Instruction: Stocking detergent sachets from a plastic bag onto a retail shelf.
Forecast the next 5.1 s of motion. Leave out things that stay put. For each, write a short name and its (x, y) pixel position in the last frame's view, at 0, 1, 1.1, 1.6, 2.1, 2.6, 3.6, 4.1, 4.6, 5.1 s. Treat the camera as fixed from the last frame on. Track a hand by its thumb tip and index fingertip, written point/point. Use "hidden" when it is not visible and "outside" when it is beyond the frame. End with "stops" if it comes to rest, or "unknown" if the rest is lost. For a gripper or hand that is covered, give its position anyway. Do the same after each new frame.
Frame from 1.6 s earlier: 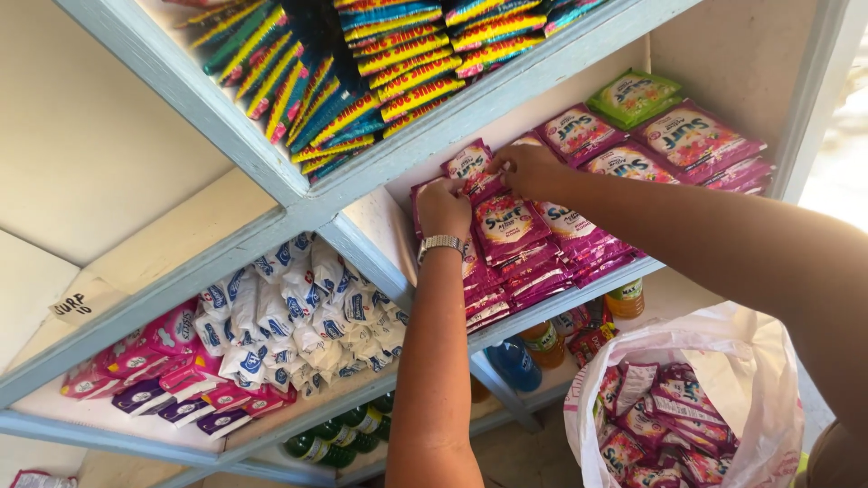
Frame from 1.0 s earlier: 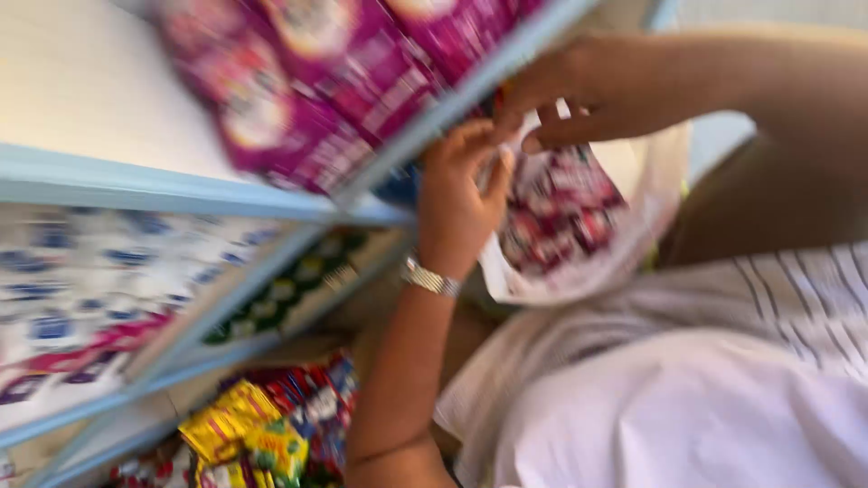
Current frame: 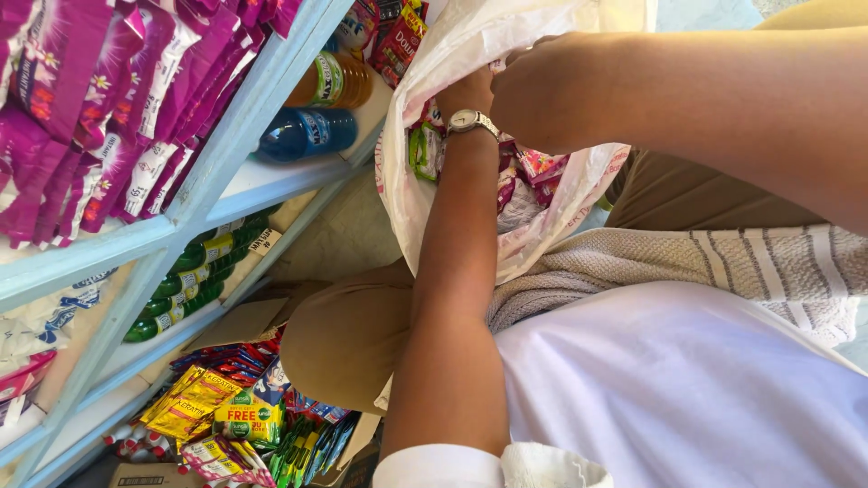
purple Surf detergent sachet pair: hidden (473, 140) (441, 138) (391, 174) (399, 155) (416, 122) (425, 172) (456, 191) (413, 175) (417, 133)
left hand: (497, 70)/(478, 41) (444, 173)/(441, 140) (412, 170)/(405, 140) (315, 183)/(285, 136) (360, 199)/(287, 138) (398, 211)/(342, 144) (408, 204)/(389, 192) (416, 208)/(399, 201) (435, 219)/(355, 150) (449, 199)/(390, 140)
right hand: (557, 132)/(548, 128) (518, 107)/(468, 111) (512, 106)/(443, 109) (478, 190)/(467, 149) (463, 207)/(465, 178) (471, 192)/(445, 176) (478, 162)/(427, 145) (474, 221)/(423, 171) (456, 193)/(444, 147) (463, 199)/(447, 132)

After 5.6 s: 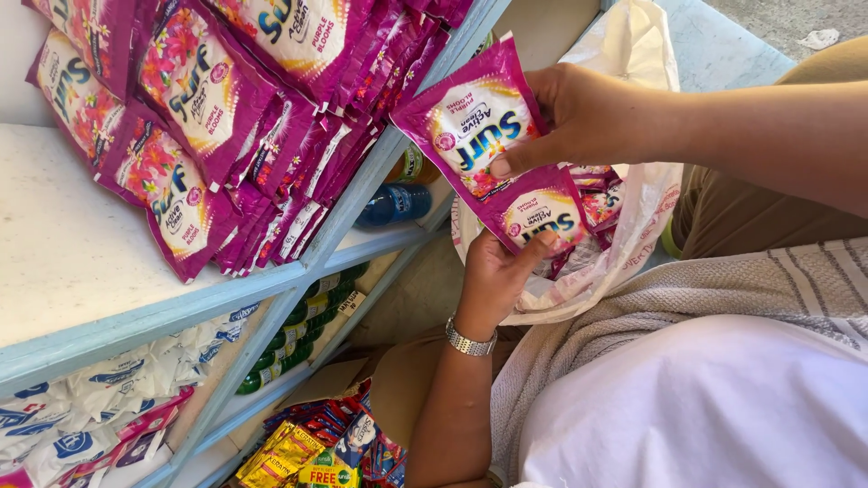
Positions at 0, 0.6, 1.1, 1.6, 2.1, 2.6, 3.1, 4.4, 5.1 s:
purple Surf detergent sachet pair: (499, 156) (532, 206) (498, 212) (470, 213) (489, 216) (503, 214) (501, 224) (498, 213) (501, 216)
left hand: (547, 238)/(544, 216) (511, 221)/(531, 199) (425, 214)/(485, 178) (456, 234)/(461, 198) (502, 229)/(489, 191) (518, 228)/(501, 189) (518, 231)/(506, 197) (508, 221)/(483, 182) (515, 232)/(504, 211)
right hand: (499, 174)/(482, 141) (511, 181)/(488, 146) (535, 205)/(474, 212) (524, 229)/(482, 126) (522, 229)/(496, 180) (524, 205)/(508, 180) (524, 201)/(514, 184) (513, 198)/(480, 196) (526, 208)/(504, 181)

